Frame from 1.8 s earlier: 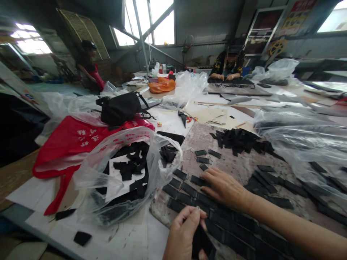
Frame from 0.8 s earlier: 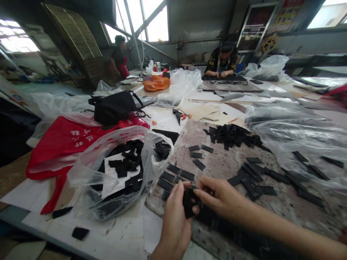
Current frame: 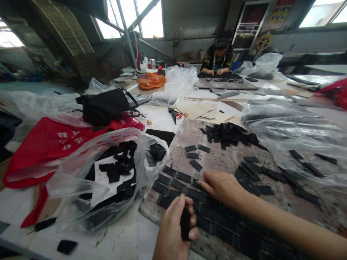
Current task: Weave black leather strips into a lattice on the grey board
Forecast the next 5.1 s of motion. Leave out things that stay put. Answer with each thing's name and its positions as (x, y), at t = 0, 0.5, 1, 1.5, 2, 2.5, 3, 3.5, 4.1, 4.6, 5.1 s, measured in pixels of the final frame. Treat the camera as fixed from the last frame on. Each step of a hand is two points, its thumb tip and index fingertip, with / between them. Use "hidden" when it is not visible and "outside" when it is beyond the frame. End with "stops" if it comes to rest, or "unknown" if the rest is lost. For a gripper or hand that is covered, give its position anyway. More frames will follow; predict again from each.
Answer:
bunch of black leather strips: (185, 223) (182, 226) (182, 229) (182, 231) (179, 231) (178, 228) (176, 233) (191, 221) (206, 220) (207, 233) (207, 233)
black leather strip: hidden hidden hidden hidden hidden hidden hidden hidden (222, 206) (214, 190) (214, 190)
left hand: (185, 193)/(189, 202) (183, 196)/(187, 205) (184, 198)/(187, 208) (184, 200)/(187, 208) (179, 199)/(184, 208) (178, 198)/(184, 208) (177, 202)/(182, 211) (186, 203)/(191, 201) (198, 205)/(206, 199) (207, 214)/(210, 215) (208, 214)/(211, 216)
right hand: (201, 181)/(207, 184) (191, 182)/(192, 180) (201, 188)/(201, 182) (201, 187)/(199, 184) (200, 188)/(197, 183) (177, 174)/(174, 174) (181, 182)/(181, 183) (203, 187)/(201, 191) (229, 211)/(233, 215) (219, 200)/(221, 199) (225, 194)/(218, 191)

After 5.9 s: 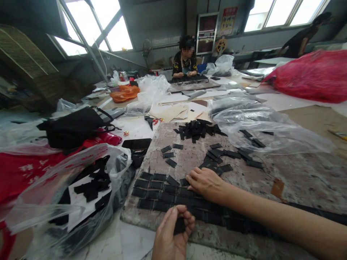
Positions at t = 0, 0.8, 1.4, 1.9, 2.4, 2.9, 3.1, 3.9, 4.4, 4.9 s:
bunch of black leather strips: (179, 225) (167, 209) (167, 210) (169, 210) (169, 210) (168, 210) (168, 211) (184, 200) hidden hidden
left hand: (180, 208)/(183, 209) (165, 193)/(168, 188) (166, 195)/(169, 190) (168, 194)/(171, 191) (168, 194)/(171, 189) (168, 196)/(171, 190) (168, 197)/(171, 191) (178, 185)/(185, 178) (186, 190)/(185, 181) (188, 186)/(191, 182)
right hand: (189, 186)/(189, 180) (178, 180)/(178, 181) (173, 179)/(173, 178) (170, 182)/(170, 178) (172, 180)/(171, 178) (192, 186)/(189, 180) (192, 186)/(188, 181) (188, 206)/(184, 198) (210, 180)/(206, 183) (206, 180)/(206, 180)

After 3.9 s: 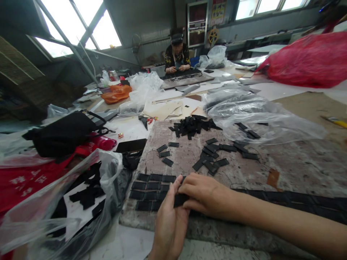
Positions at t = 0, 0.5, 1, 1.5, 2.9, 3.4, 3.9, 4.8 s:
black leather strip: (213, 168) hidden hidden hidden (215, 179) stops
black leather strip: (198, 165) (198, 165) (198, 165) (198, 165) (204, 163) (214, 168) (233, 178) (235, 179)
left hand: (174, 185)/(181, 177) (183, 189)/(182, 179) (185, 184)/(188, 180) (184, 184)/(187, 178) (199, 164)/(202, 166) (212, 169)/(214, 172) (197, 182)/(202, 177) (211, 181)/(215, 176)
right hand: (185, 205)/(180, 197) (207, 176)/(204, 179) (203, 176)/(203, 177) (210, 168)/(210, 169) (217, 184)/(213, 179) (215, 164)/(214, 165) (238, 173)/(236, 173) (242, 183)/(237, 180)

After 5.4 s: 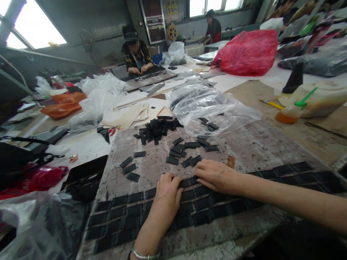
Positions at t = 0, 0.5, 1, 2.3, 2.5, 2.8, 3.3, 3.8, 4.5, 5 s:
black leather strip: hidden hidden hidden (218, 170) (215, 173) (210, 178) (210, 176) (214, 175) (216, 175) hidden
black leather strip: hidden hidden hidden hidden (230, 155) (230, 155) (230, 155) (227, 157) (223, 158) (225, 160)
left hand: (179, 187)/(183, 179) (190, 142)/(196, 142) (182, 161)/(182, 155) (192, 182)/(196, 175) (192, 180)/(197, 175) (194, 181)/(198, 174) (194, 182)/(199, 175) (195, 183)/(197, 174) (208, 178)/(211, 175) (219, 172)/(218, 164)

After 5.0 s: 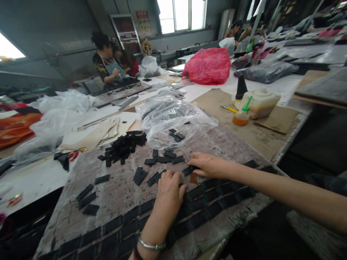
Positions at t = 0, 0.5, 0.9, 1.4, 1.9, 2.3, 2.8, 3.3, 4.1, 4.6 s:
black leather strip: (189, 170) (189, 182) (190, 183) (192, 183) (193, 184) (193, 184) (191, 185) (191, 185) hidden hidden
black leather strip: (178, 160) (178, 160) (178, 160) (178, 160) (178, 160) (178, 160) (180, 160) (217, 171) stops
black leather strip: (162, 176) (162, 176) (162, 176) (162, 176) (162, 176) (162, 176) (164, 175) (170, 174) (197, 166) (232, 164)
left hand: (182, 185)/(182, 176) (176, 193)/(178, 186) (176, 193)/(179, 188) (186, 188)/(189, 184) (187, 189)/(189, 186) (188, 190)/(190, 185) (161, 179)/(163, 173) (167, 173)/(170, 174) (191, 163)/(188, 162) (194, 176)/(194, 174)
right hand: (195, 172)/(190, 167) (198, 183)/(192, 180) (199, 185)/(192, 181) (205, 176)/(196, 171) (208, 176)/(203, 174) (207, 178)/(205, 176) (185, 163)/(184, 159) (224, 173)/(220, 170) (200, 160)/(202, 164) (234, 158)/(240, 165)

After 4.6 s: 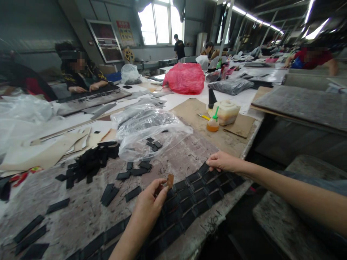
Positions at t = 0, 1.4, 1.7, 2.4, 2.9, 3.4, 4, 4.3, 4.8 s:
black leather strip: hidden (156, 165) (175, 152) (217, 164) (215, 167) (214, 164) stops
black leather strip: hidden (151, 159) (169, 163) (182, 170) (180, 175) (169, 217) (141, 254) outside outside
left hand: (167, 187)/(168, 184) (144, 163)/(151, 165) (162, 163)/(164, 161) (176, 169)/(179, 164) (176, 174)/(178, 169) (164, 215)/(167, 210) unknown
right hand: (206, 164)/(210, 169) (155, 161)/(161, 168) (177, 154)/(180, 162) (215, 159)/(216, 162) (214, 160)/(213, 160) (172, 216)/(181, 221) (147, 209)/(145, 206) (149, 209)/(146, 208) (115, 235)/(115, 234)

